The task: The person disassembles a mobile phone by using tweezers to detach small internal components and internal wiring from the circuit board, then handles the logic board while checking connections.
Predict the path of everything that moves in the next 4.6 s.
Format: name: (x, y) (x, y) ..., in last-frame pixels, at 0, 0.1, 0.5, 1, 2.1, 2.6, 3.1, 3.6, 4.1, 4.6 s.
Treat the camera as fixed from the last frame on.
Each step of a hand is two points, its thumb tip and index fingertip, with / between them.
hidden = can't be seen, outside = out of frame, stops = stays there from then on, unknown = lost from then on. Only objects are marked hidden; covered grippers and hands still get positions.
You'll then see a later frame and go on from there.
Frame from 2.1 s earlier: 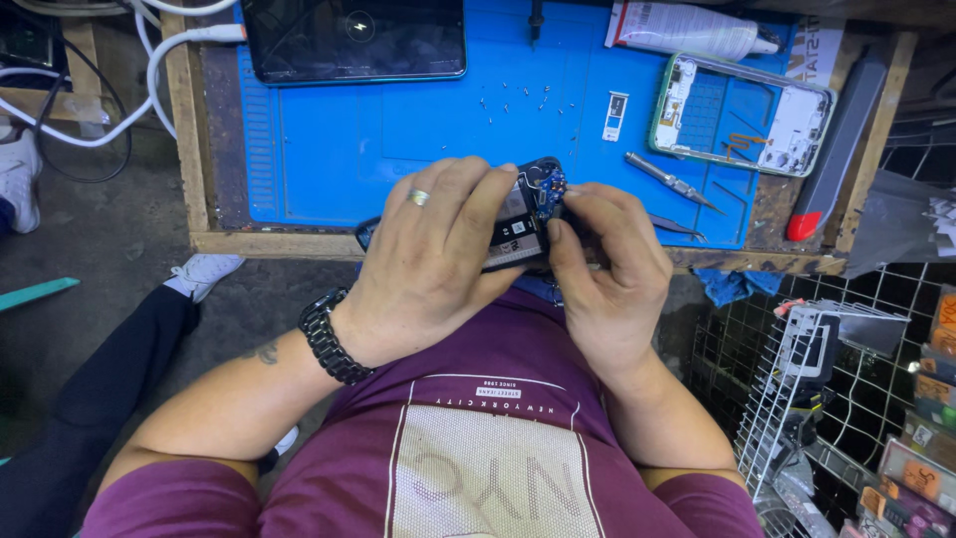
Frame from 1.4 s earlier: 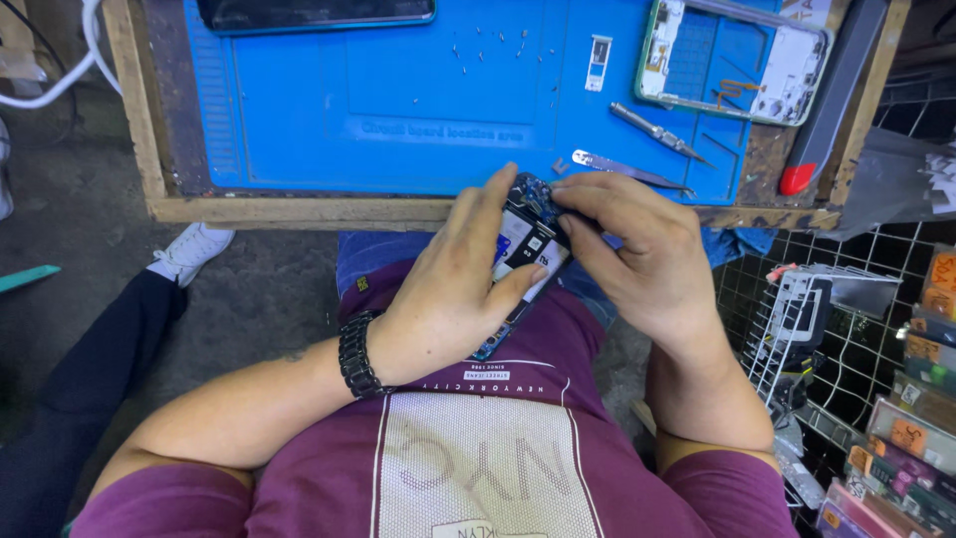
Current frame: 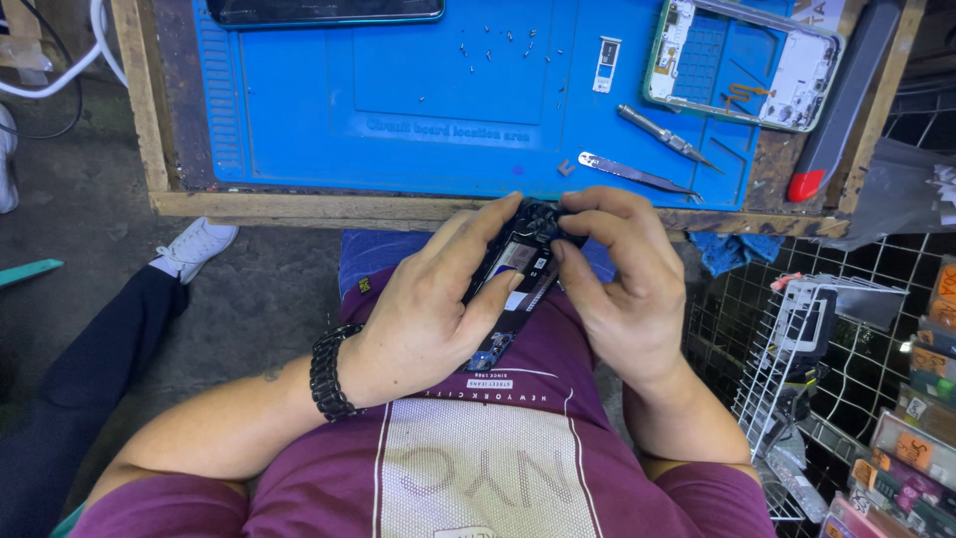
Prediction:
opened black phone chassis: (512, 276) (516, 276) (521, 284) (523, 286) (511, 280) (509, 280) (507, 278) (506, 278) (504, 281) (488, 289)
small blue circuit board: (539, 223) (546, 230) (558, 264) (558, 270) (562, 221) (541, 216) (539, 215) (527, 213) (521, 213) (512, 224)
left hand: (512, 279)/(510, 192) (508, 281)/(510, 193) (507, 284)/(511, 195) (507, 288)/(512, 201) (502, 278)/(504, 196) (500, 276)/(499, 190) (498, 274)/(496, 193) (499, 275)/(494, 194) (495, 275)/(489, 188) (496, 223)/(494, 211)
right hand: (559, 245)/(569, 221) (562, 252)/(575, 235) (564, 270)/(577, 278) (562, 279)/(568, 295) (579, 242)/(595, 212) (563, 234)/(575, 218) (554, 234)/(571, 216) (551, 225)/(562, 213) (548, 223)/(551, 210) (536, 246)/(530, 211)

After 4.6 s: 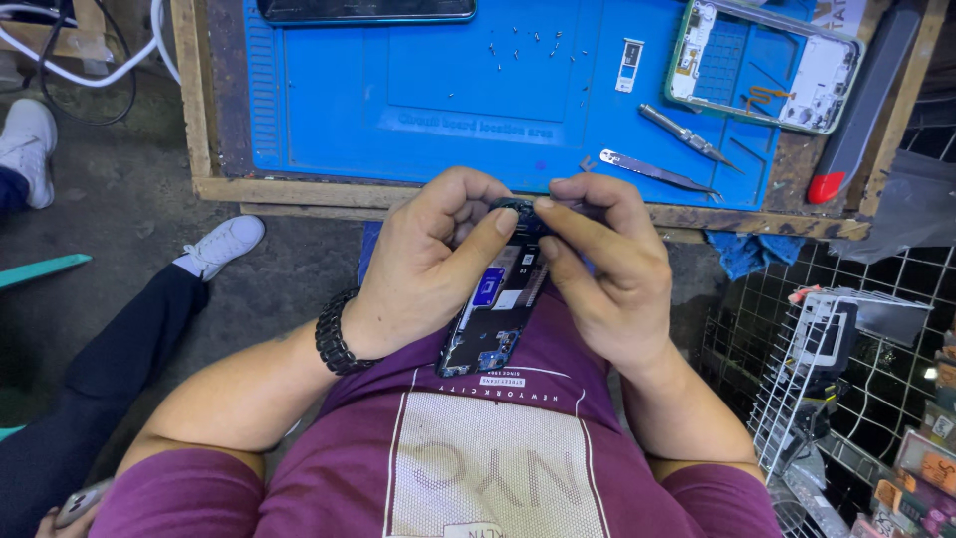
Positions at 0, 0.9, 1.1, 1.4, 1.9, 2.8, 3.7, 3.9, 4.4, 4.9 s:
left hand: (509, 220)/(507, 209) (501, 230)/(511, 201) (497, 219)/(512, 195) (491, 209)/(500, 202) (488, 205)/(501, 197) (490, 223)/(502, 194) (502, 241)/(506, 191) stops
right hand: (548, 244)/(542, 208) (555, 243)/(562, 221) (551, 241)/(558, 221) (542, 243)/(545, 222) (536, 238)/(544, 222) (542, 230)/(554, 217) (540, 236)/(547, 234) (543, 233)/(550, 231) (537, 236)/(543, 222) (536, 258)/(525, 226)

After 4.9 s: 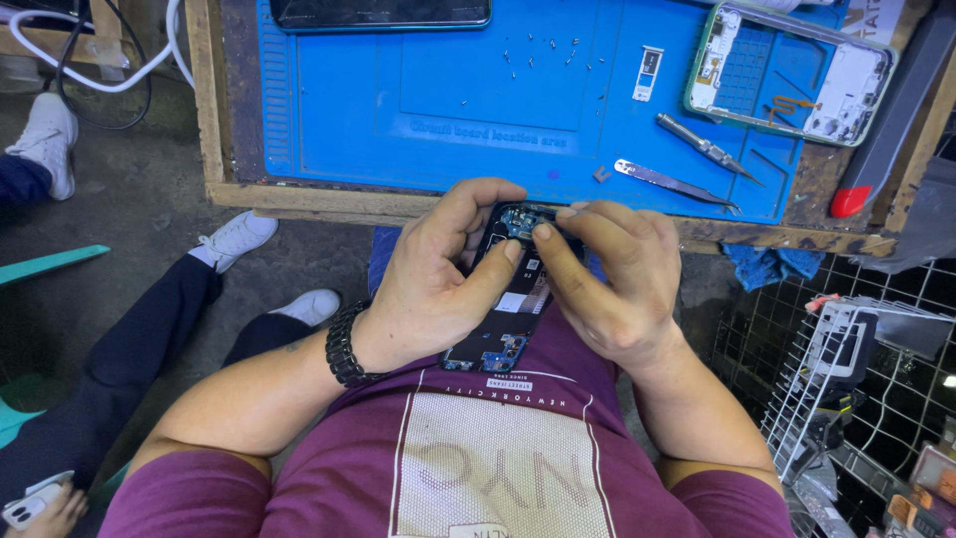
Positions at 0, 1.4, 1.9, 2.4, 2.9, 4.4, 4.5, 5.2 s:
left hand: (513, 247)/(522, 195) (514, 226)/(522, 204) (515, 226)/(523, 205) (513, 231)/(519, 205) (514, 233)/(517, 207) (514, 222)/(504, 203) (516, 222)/(505, 203) (495, 239)/(512, 177)
right hand: (548, 260)/(538, 228) (548, 231)/(546, 203) (537, 242)/(542, 204) (533, 238)/(536, 207) (537, 246)/(540, 206) (556, 226)/(550, 194) (544, 217)/(541, 195) (535, 239)/(540, 190)

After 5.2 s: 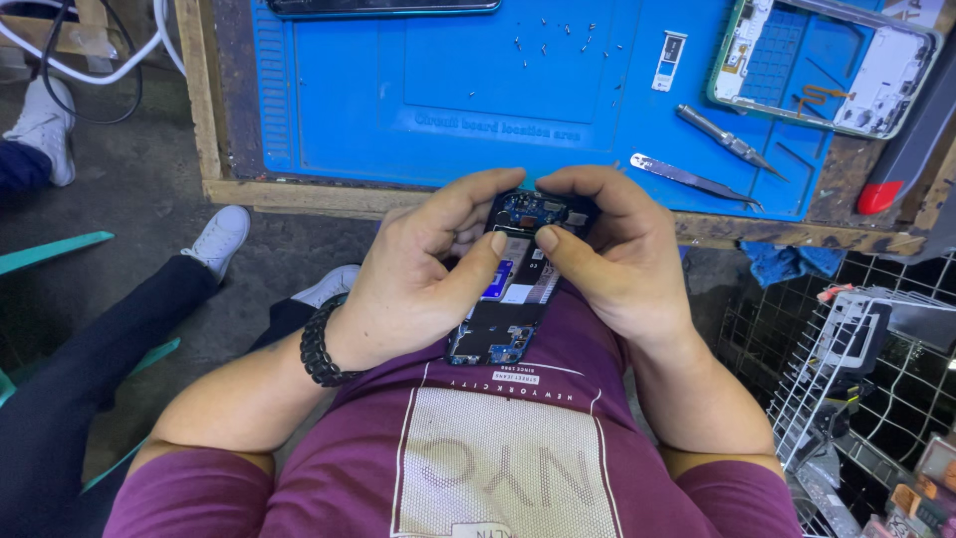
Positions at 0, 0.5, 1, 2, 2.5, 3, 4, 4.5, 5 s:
left hand: (499, 239)/(518, 174) (512, 235)/(522, 176) (518, 227)/(526, 185) (523, 228)/(529, 190) (520, 233)/(526, 193) (512, 234)/(523, 189) stops
right hand: (542, 238)/(547, 186) (534, 225)/(540, 193) (538, 222)/(546, 194) (536, 224)/(547, 201) stops

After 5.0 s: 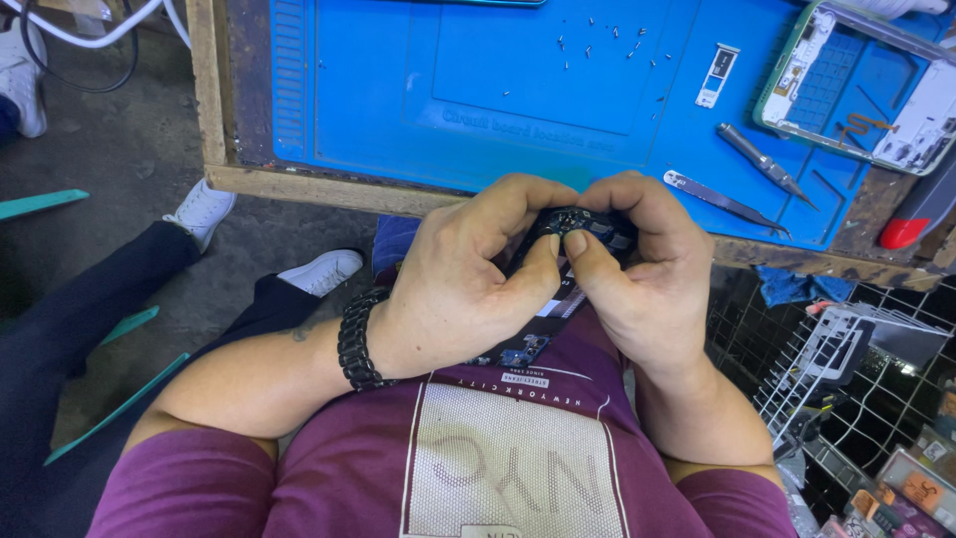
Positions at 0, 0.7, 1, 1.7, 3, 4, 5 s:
opened black phone chassis: (554, 291) (555, 290) (555, 290) (556, 291) (548, 277) (557, 243) (524, 141)
small blue circuit board: (565, 223) (566, 222) (565, 221) (566, 221) (553, 209) (569, 161) (439, 67)
left hand: (556, 243)/(566, 195) (559, 243)/(567, 199) (562, 243)/(570, 198) (559, 237)/(574, 202) (548, 237)/(555, 178) (560, 171)/(561, 147) (449, 93)/(438, 50)
right hand: (573, 239)/(583, 210) (572, 239)/(586, 212) (574, 239)/(588, 212) (573, 236)/(586, 209) (583, 231)/(580, 192) (621, 186)/(631, 140) (606, 245)/(624, 180)

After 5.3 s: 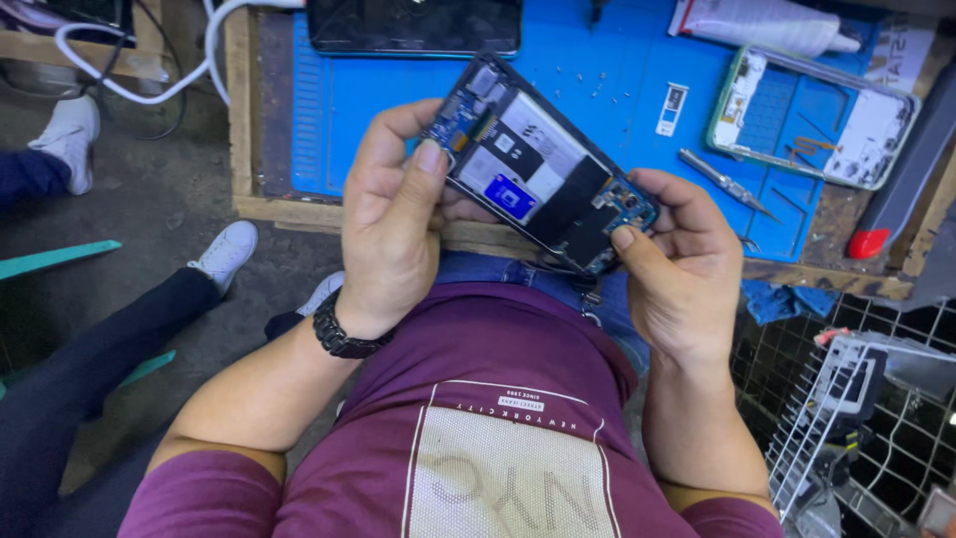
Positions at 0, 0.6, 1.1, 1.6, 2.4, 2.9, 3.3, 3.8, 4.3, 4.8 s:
opened black phone chassis: (533, 166) (563, 181) (561, 184) (546, 190) (510, 278) (519, 306) stops
small blue circuit board: (460, 117) (483, 148) (479, 158) (475, 159) (489, 213) (506, 223) (509, 232) stops
metal tweezers: (744, 242) hidden hidden hidden (691, 208) (773, 259) (591, 271) (561, 268) stops
left hand: (432, 150)/(445, 109) (462, 175)/(471, 130) (478, 184)/(477, 136) (473, 180)/(471, 136) (492, 224)/(511, 195) (505, 225)/(528, 204) (507, 236)/(532, 218) stops
right hand: (620, 230)/(640, 176) (634, 217)/(657, 165) (635, 217)/(657, 165) (626, 230)/(643, 181) (700, 228)/(717, 203) (714, 258)/(753, 251) (571, 274)/(613, 272) (547, 273)/(580, 273) (548, 270)/(576, 273) (553, 268)/(582, 271)

